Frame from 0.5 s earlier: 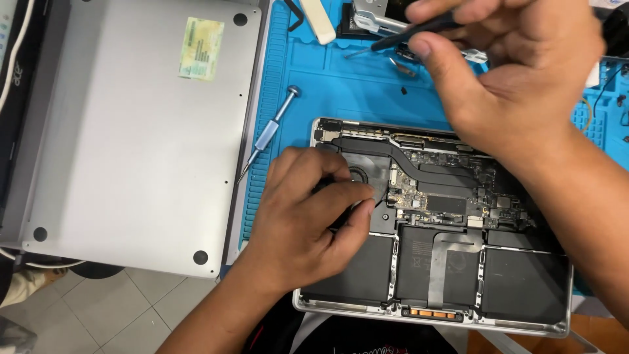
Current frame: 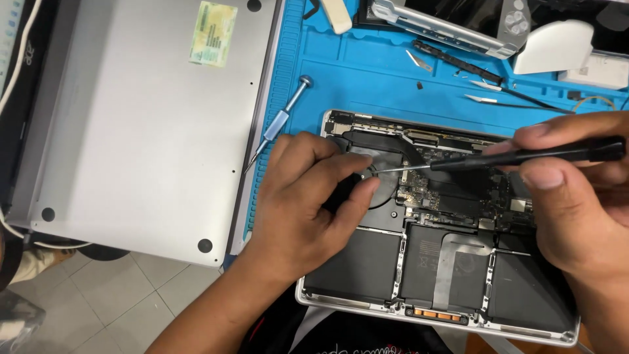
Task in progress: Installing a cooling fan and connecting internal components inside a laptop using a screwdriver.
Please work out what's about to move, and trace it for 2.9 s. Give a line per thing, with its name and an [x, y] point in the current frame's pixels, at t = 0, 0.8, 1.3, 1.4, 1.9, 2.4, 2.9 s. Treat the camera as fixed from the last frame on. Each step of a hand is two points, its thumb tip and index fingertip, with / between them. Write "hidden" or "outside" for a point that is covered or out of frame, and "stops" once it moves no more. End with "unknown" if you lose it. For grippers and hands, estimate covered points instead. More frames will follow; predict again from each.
black-handled screwdriver: [501, 159] [498, 172] [508, 184] [512, 175] [495, 165] [488, 166] [484, 167]
left hand: [374, 180]/[367, 159] [374, 180]/[373, 169] [387, 193]/[381, 166] [389, 197]/[384, 161] [387, 218]/[401, 177] stops
right hand: [534, 152]/[535, 140] [525, 177]/[554, 157] [503, 193]/[564, 183] [511, 193]/[614, 169] [493, 182]/[585, 144] [485, 182]/[561, 148] [482, 190]/[552, 153]

